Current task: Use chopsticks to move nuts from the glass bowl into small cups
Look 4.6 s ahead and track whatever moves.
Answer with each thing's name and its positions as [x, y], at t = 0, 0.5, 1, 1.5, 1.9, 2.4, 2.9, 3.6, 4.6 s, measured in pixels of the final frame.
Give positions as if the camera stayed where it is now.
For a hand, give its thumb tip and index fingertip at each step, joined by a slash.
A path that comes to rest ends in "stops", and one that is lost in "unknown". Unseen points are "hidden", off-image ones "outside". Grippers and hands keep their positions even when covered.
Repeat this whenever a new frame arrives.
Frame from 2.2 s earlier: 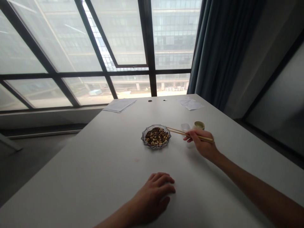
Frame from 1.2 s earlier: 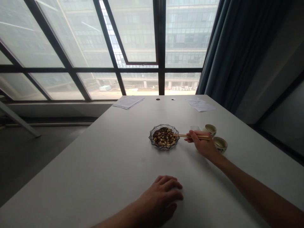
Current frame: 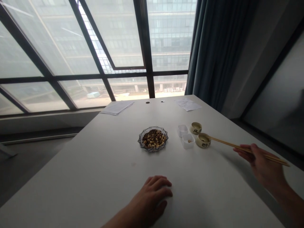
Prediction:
pair of wooden chopsticks: [247, 151] [232, 142] [179, 134] [173, 135] [172, 138] [171, 138] [172, 138] [172, 138] [224, 138]
left hand: [161, 203]/[173, 199] [162, 204]/[173, 200] [164, 206]/[174, 200] [166, 207]/[174, 200] [167, 207]/[174, 199] [167, 207]/[173, 200] [167, 207]/[173, 200] [167, 208]/[174, 200] [164, 205]/[174, 201]
right hand: [249, 144]/[242, 147] [234, 135]/[226, 137] [177, 132]/[176, 137] [169, 132]/[170, 139] [168, 137]/[171, 143] [168, 138]/[171, 144] [168, 138]/[171, 143] [168, 138]/[171, 142] [225, 134]/[220, 133]

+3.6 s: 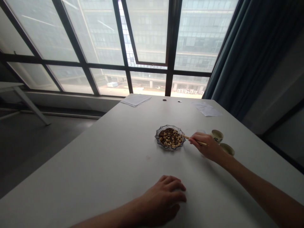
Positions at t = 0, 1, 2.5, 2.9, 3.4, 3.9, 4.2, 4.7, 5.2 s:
pair of wooden chopsticks: [192, 140] [261, 155] [191, 134] [192, 136] [192, 137] [193, 137] [191, 137] [205, 137] [286, 168]
small nut: hidden hidden hidden hidden hidden hidden hidden [182, 128] [229, 139]
left hand: [179, 210]/[188, 205] [176, 207]/[187, 206] [178, 209]/[187, 204] [179, 210]/[187, 204] [178, 209]/[187, 204] [179, 209]/[188, 205] [178, 210]/[187, 204] [178, 209]/[187, 204] [175, 205]/[187, 205]
right hand: [189, 140]/[190, 145] [264, 151]/[256, 148] [189, 133]/[190, 138] [190, 135]/[191, 142] [190, 135]/[192, 143] [189, 136]/[191, 142] [189, 135]/[189, 140] [205, 136]/[200, 139] [293, 163]/[282, 163]

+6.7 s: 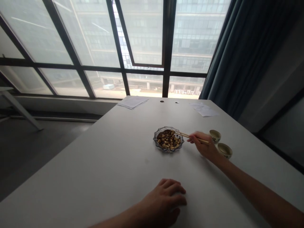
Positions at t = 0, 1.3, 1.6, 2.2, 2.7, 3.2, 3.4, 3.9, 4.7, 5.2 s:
pair of wooden chopsticks: [192, 137] [265, 161] [282, 172] [280, 168] [279, 164] [199, 142] [190, 138] stops
small nut: hidden [213, 131] [227, 143] hidden hidden hidden hidden hidden hidden hidden
right hand: [191, 136]/[189, 141] [261, 156]/[252, 151] [281, 165]/[272, 165] unknown

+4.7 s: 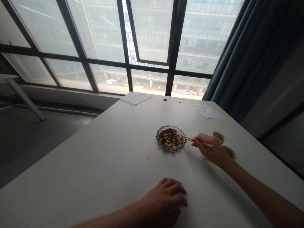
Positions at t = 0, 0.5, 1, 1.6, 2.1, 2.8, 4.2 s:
pair of wooden chopsticks: [196, 141] [194, 140] [203, 138] [288, 169] [285, 176] [201, 141] hidden
small nut: hidden hidden [180, 133] [231, 142] hidden hidden hidden
left hand: [179, 214]/[188, 209] [180, 215]/[188, 209] [179, 214]/[188, 209] [176, 210]/[188, 209] [175, 209]/[188, 210] [180, 214]/[188, 209] [177, 211]/[188, 210]
right hand: [193, 140]/[193, 146] [193, 137]/[191, 142] [205, 132]/[202, 137] [301, 165]/[287, 169] [297, 170]/[280, 171] [197, 138]/[198, 146] unknown

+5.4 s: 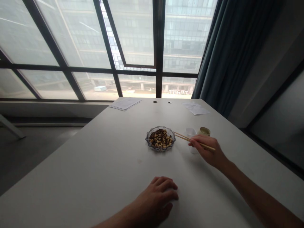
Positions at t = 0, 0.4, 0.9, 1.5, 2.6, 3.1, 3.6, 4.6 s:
pair of wooden chopsticks: [194, 141] [182, 138] [180, 135] [179, 135] [181, 135] [184, 134] [216, 125] [211, 128]
left hand: [169, 207]/[179, 204] [171, 209]/[179, 203] [171, 209]/[179, 203] [171, 210]/[179, 203] [169, 209]/[179, 202] [169, 208]/[179, 202] [168, 208]/[179, 203] [170, 221]/[186, 203]
right hand: [192, 142]/[190, 145] [178, 137]/[179, 143] [176, 135]/[178, 141] [177, 134]/[177, 139] [178, 133]/[178, 138] [182, 131]/[181, 138] [209, 119]/[208, 126] [205, 122]/[204, 131]

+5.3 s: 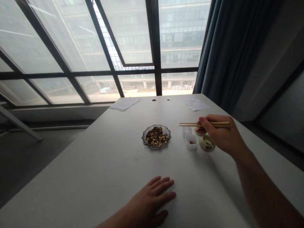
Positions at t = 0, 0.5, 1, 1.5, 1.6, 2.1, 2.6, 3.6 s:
pair of wooden chopsticks: [205, 125] [200, 126] [206, 119] [193, 125] [190, 126] [181, 132] [176, 135] [218, 121]
right hand: [198, 119]/[198, 126] [193, 120]/[193, 126] [199, 113]/[197, 119] [188, 119]/[187, 126] [184, 120]/[184, 127] [175, 128]/[177, 136] [170, 131]/[172, 139] [210, 111]/[210, 119]

